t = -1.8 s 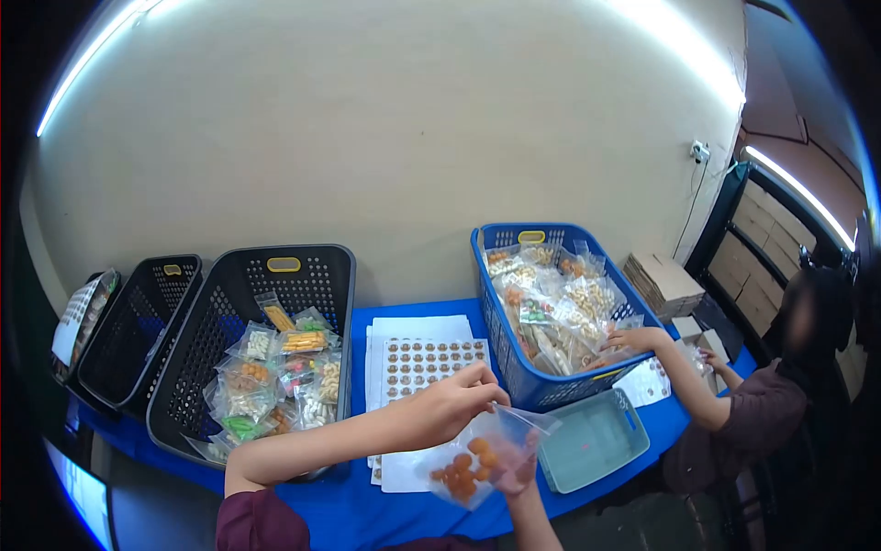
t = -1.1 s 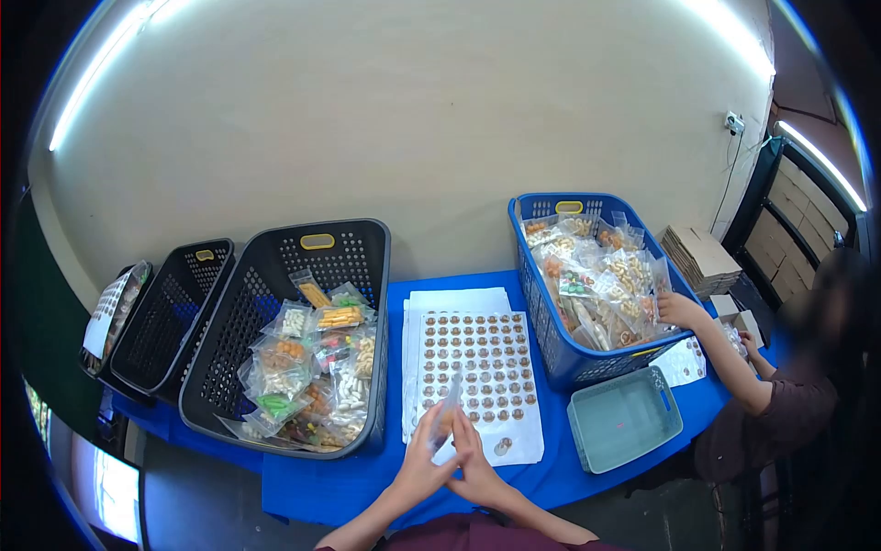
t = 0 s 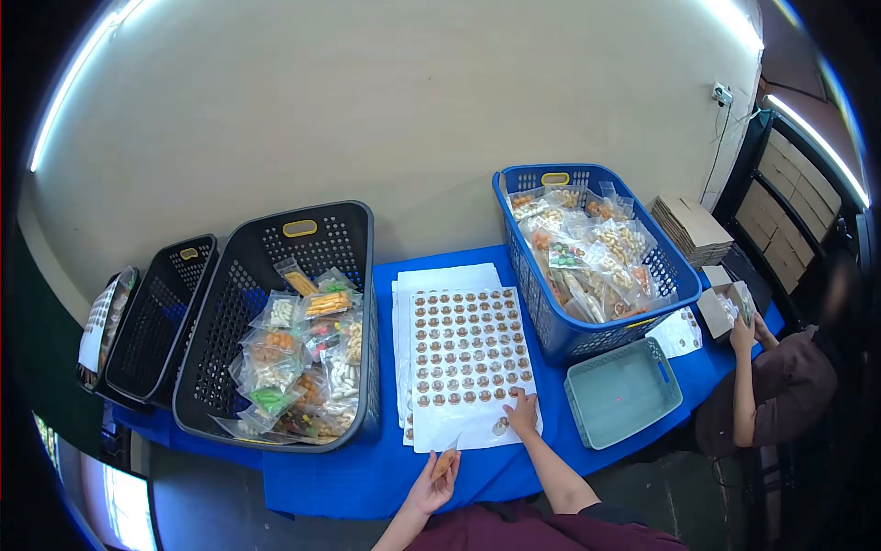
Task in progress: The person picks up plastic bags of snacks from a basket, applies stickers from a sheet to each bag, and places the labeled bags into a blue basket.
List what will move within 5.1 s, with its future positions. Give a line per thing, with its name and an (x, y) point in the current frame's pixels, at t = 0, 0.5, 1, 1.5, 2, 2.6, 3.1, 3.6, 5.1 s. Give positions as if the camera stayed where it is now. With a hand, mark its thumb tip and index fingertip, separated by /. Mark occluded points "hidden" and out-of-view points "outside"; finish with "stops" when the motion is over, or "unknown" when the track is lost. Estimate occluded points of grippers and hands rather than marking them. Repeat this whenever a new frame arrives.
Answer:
clear bag of orange snack balls: (445, 464) (417, 456) (426, 452) (429, 447) (452, 449) (456, 449) (462, 443) (488, 431) (624, 398)
round brown sticker: (515, 391) (517, 397) (520, 403) (492, 389) (451, 448) (456, 449) (464, 444) (488, 435) (627, 403)
left hand: (432, 454)/(450, 451) (407, 450)/(418, 443) (426, 455)/(434, 453) (421, 452)/(434, 450) (434, 444)/(454, 452) (456, 451)/(459, 443) (461, 448)/(465, 443) (486, 439)/(487, 430) (627, 406)/(621, 402)
right hand: (505, 409)/(518, 389) (504, 413)/(513, 396) (515, 404)/(522, 394) (497, 390)/(495, 390) (462, 449)/(465, 432) (469, 451)/(474, 434) (475, 445)/(487, 430) (494, 430)/(493, 430) (632, 408)/(627, 401)

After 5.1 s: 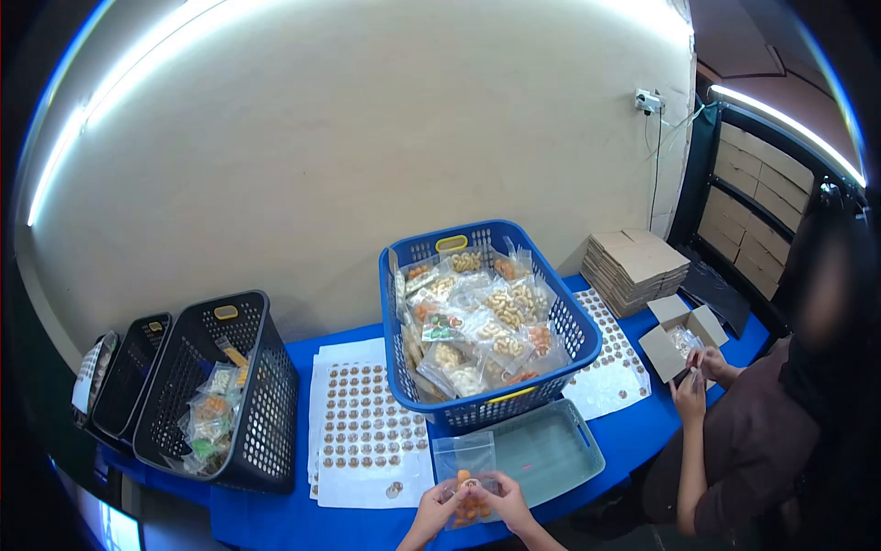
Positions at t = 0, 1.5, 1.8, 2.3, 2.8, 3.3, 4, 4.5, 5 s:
clear bag of orange snack balls: (467, 479) (474, 476) (472, 479) (454, 473) (449, 455) (447, 448) (448, 475) (456, 508) (410, 492)
round brown sticker: (469, 485) (476, 482) (472, 485) (457, 477) (449, 462) (449, 452) (447, 485) hidden hidden
left hand: (464, 489)/(469, 482) (469, 485)/(470, 482) (469, 489)/(469, 481) (448, 483)/(450, 475) (451, 472)/(444, 457) (444, 456)/(440, 449) (423, 462)/(431, 459) (456, 482)/(460, 480) (383, 465)/(394, 470)
right hand: (475, 491)/(475, 482) (482, 486)/(480, 480) (478, 487)/(477, 480) (462, 481)/(458, 476) (449, 457)/(449, 457) (451, 453)/(452, 450) (457, 486)/(453, 477) (464, 484)/(471, 481) (459, 503)/(468, 500)

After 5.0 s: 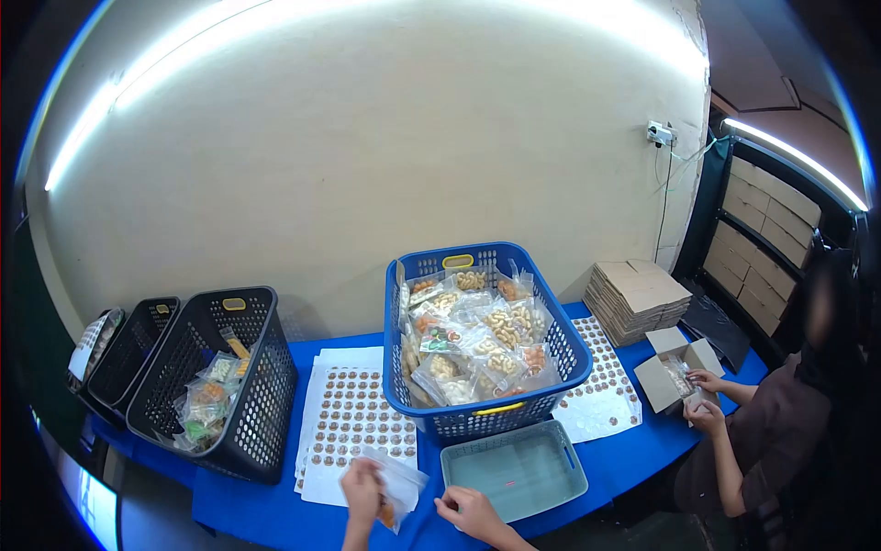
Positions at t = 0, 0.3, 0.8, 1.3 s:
clear bag of orange snack balls: (391, 489) (403, 510) (452, 509) (409, 491)
left hand: (368, 460)/(378, 466) (404, 477)/(412, 486) (448, 513)/(449, 500) (389, 472)/(382, 471)
right hand: (437, 506)/(446, 504) (448, 504)/(453, 486) (461, 510)/(464, 504) (435, 513)/(441, 510)

